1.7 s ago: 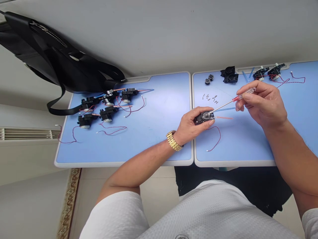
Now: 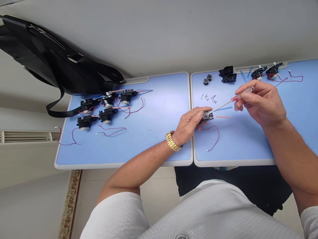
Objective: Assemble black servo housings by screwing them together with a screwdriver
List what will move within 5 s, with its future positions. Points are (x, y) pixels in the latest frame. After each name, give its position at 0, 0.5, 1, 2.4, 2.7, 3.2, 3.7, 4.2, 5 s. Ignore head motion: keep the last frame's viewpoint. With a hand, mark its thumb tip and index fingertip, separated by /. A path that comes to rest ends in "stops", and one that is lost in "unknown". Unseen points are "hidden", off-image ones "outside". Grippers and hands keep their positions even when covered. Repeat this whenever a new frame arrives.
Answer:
screwdriver with clear and red handle: (231, 100) (231, 100) (230, 102) (243, 88) (242, 90) (233, 93) (232, 92) (235, 90) (240, 88)
black servo housing with red wire and blue and orange tubes: (205, 117) (204, 123) (212, 122) (212, 122) (212, 122) (209, 128) stops
left hand: (204, 112)/(213, 111) (210, 118)/(214, 114) (212, 118)/(216, 119) (214, 103)/(201, 110) (218, 113)/(203, 125) (222, 131)/(214, 129) (222, 131)/(215, 130) (222, 131)/(215, 130) (221, 126)/(214, 127)
right hand: (239, 94)/(237, 94) (240, 93)/(238, 94) (237, 96)/(234, 96) (251, 75)/(250, 83) (244, 79)/(248, 87) (234, 87)/(236, 92) (235, 87)/(236, 90) (238, 86)/(239, 89) (244, 77)/(247, 85)

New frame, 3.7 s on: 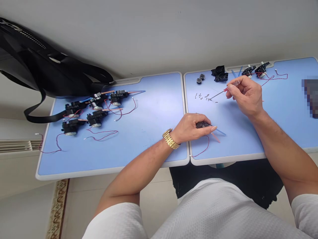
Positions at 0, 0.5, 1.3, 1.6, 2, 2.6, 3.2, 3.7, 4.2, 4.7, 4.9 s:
screwdriver with clear and red handle: (224, 90) (227, 88) (232, 86) (236, 88) (230, 96) stops
black servo housing with red wire and blue and orange tubes: (202, 125) (202, 125) (202, 124) (203, 115) (202, 114) (203, 115) (203, 115) (204, 115) stops
left hand: (217, 128)/(210, 128) (217, 128)/(210, 128) (216, 124)/(209, 125) (212, 120)/(211, 110) (212, 119)/(210, 109) (213, 120)/(211, 110) (212, 121)/(211, 111) (208, 116)/(212, 111) stops
right hand: (227, 85)/(228, 88) (230, 84)/(231, 87) (234, 75)/(238, 83) (246, 72)/(245, 82) (238, 81)/(237, 90) (232, 83)/(234, 91) (232, 83)/(235, 90) (230, 83)/(232, 91) (232, 82)/(234, 89) (230, 84)/(234, 91) (230, 83)/(234, 91)

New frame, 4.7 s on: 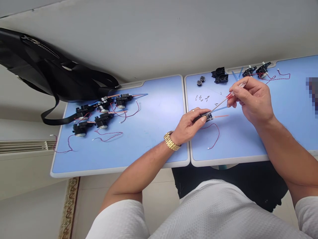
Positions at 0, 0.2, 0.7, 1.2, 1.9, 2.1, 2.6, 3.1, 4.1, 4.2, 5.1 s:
screwdriver with clear and red handle: (227, 98) (227, 98) (227, 97) (230, 107) (229, 110) (228, 110) (228, 110) (228, 110) (225, 112) stops
left hand: (207, 118)/(212, 113) (207, 118)/(213, 113) (207, 118)/(212, 113) (211, 123)/(212, 114) (211, 124)/(212, 114) (211, 124)/(212, 115) (212, 124)/(213, 115) (211, 123)/(213, 114) (209, 122)/(212, 112) stops
right hand: (227, 86)/(233, 93) (227, 86)/(232, 93) (229, 84)/(232, 92) (233, 100)/(232, 105) (229, 103)/(234, 109) (227, 104)/(233, 109) (227, 104)/(231, 110) (228, 105)/(231, 110) (222, 108)/(229, 113) stops

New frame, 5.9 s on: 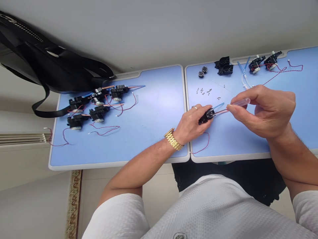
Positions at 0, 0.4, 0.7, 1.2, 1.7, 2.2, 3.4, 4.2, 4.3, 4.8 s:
screwdriver with clear and red handle: (230, 108) (230, 107) (230, 107) (231, 106) (231, 107) (230, 106) (236, 101) stops
right hand: (227, 103)/(233, 111) (228, 104)/(233, 112) (227, 105)/(233, 111) (231, 101)/(233, 108) (226, 102)/(240, 110) (225, 105)/(227, 108) (238, 93)/(241, 101) (236, 94)/(240, 101) (237, 92)/(239, 101) (238, 95)/(241, 102)

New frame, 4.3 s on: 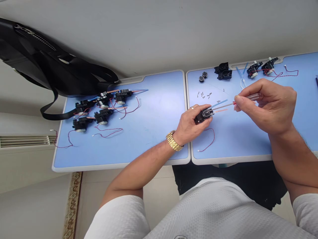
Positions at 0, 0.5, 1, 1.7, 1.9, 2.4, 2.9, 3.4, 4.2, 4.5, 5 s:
black servo housing with red wire and blue and orange tubes: (204, 116) (204, 116) (204, 116) (204, 118) (204, 118) (204, 119) (204, 119) (205, 122) (207, 125) stops
left hand: (211, 118)/(212, 108) (211, 118)/(212, 108) (211, 118)/(212, 108) (211, 118)/(216, 112) (211, 119)/(216, 111) (212, 119)/(219, 113) (210, 117)/(218, 113) (211, 120)/(216, 118) (212, 124)/(218, 121) stops
right hand: (236, 95)/(238, 103) (236, 98)/(239, 104) (234, 98)/(238, 106) (237, 91)/(242, 100) (235, 93)/(242, 100) (233, 93)/(241, 101) (235, 93)/(241, 98) (237, 97)/(239, 95) (232, 102)/(232, 108) stops

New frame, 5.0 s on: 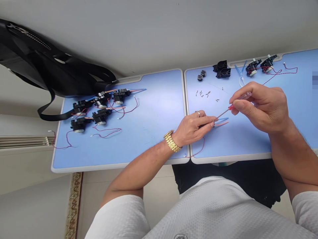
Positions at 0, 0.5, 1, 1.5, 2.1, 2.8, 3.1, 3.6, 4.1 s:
screwdriver with clear and red handle: (231, 108) (233, 108) (239, 106) (235, 109) (233, 109) (233, 110) (232, 110) (231, 112) (231, 118)
left hand: (212, 123)/(217, 120) (212, 121)/(217, 118) (214, 127)/(215, 113) stops
right hand: (229, 102)/(231, 107) (230, 104)/(235, 109) (245, 97)/(241, 103) (240, 98)/(233, 112) (237, 103)/(231, 115) (238, 102)/(232, 113) (235, 103)/(232, 114) (233, 107)/(229, 116) (224, 120)/(234, 121)

